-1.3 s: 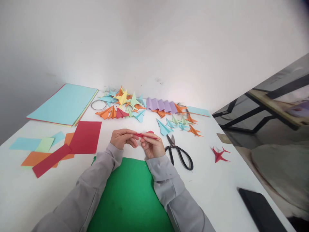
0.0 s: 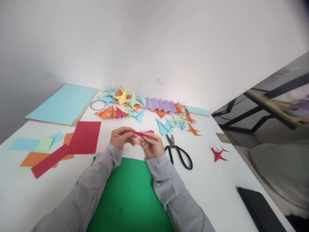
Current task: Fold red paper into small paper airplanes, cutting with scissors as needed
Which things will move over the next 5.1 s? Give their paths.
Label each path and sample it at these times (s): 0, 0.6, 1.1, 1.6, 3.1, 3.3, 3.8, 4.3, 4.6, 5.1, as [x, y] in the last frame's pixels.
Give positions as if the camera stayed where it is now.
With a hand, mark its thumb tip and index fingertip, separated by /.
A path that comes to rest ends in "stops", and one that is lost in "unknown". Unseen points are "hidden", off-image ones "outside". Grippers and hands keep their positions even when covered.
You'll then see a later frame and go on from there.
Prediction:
left hand: [135, 132]/[134, 131] [134, 132]/[134, 130] [140, 133]/[136, 139] [140, 137]/[137, 141] [141, 134]/[139, 137] [138, 131]/[137, 139] [142, 136]/[138, 140] stops
right hand: [143, 136]/[143, 133] [142, 137]/[143, 134] [139, 139]/[139, 136] [139, 139]/[139, 137] [140, 134]/[139, 137] [141, 134]/[141, 136] [140, 134]/[141, 139] [139, 134]/[138, 137] [140, 134]/[140, 141] [141, 133]/[142, 142]

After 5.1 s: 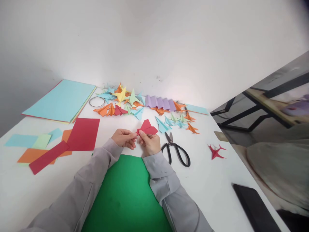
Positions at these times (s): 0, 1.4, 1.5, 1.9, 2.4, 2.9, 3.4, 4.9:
left hand: [140, 133]/[136, 139] [138, 130]/[134, 138] [139, 132]/[134, 138] [137, 133]/[134, 138] [140, 132]/[136, 138] [141, 136]/[137, 142] [141, 138]/[138, 142] [140, 141]/[139, 139]
right hand: [140, 130]/[140, 139] [142, 129]/[142, 135] [142, 129]/[142, 134] [142, 129]/[142, 134] [142, 130]/[143, 136] [139, 132]/[138, 138] [141, 131]/[143, 137] [143, 129]/[145, 134]

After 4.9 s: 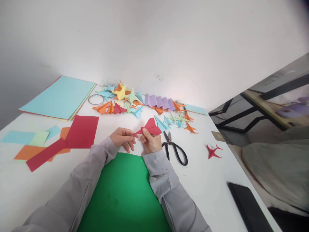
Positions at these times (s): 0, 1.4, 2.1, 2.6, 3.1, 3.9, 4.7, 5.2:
red folded paper airplane: [150, 128] [141, 130] [143, 130] [143, 130] [140, 131] [143, 130] stops
left hand: [139, 139]/[138, 138] [140, 137]/[133, 138] [138, 137]/[131, 136] [139, 137]/[131, 138] [140, 138]/[131, 138] [140, 139]/[131, 138] [139, 134]/[137, 134] [140, 134]/[136, 135]
right hand: [143, 128]/[144, 133] [143, 128]/[137, 138] [136, 132]/[138, 136] [137, 131]/[139, 136] [144, 127]/[141, 135] [136, 132]/[138, 134] [145, 127]/[142, 133] [138, 131]/[139, 134]

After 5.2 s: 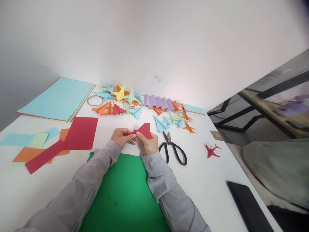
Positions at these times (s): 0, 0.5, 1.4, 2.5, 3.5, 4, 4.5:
red folded paper airplane: [144, 131] [141, 130] [140, 135] [132, 146] stops
left hand: [139, 135]/[136, 136] [137, 133]/[133, 133] [135, 131]/[132, 132] [135, 134]/[127, 138] [132, 127]/[130, 134] stops
right hand: [137, 132]/[138, 135] [145, 127]/[140, 133] [134, 133]/[135, 136] [129, 140]/[130, 141] stops

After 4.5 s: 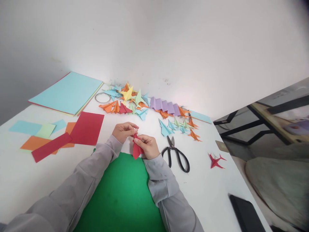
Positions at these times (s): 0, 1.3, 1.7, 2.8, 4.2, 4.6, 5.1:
red folded paper airplane: [137, 147] [136, 147] [136, 146] [137, 146] [136, 143] [136, 141] [136, 135]
left hand: [138, 130]/[136, 134] [137, 129]/[134, 135] [132, 118]/[134, 130] [136, 122]/[137, 130] [136, 124]/[135, 128] [139, 132]/[131, 133] [132, 122]/[128, 126]

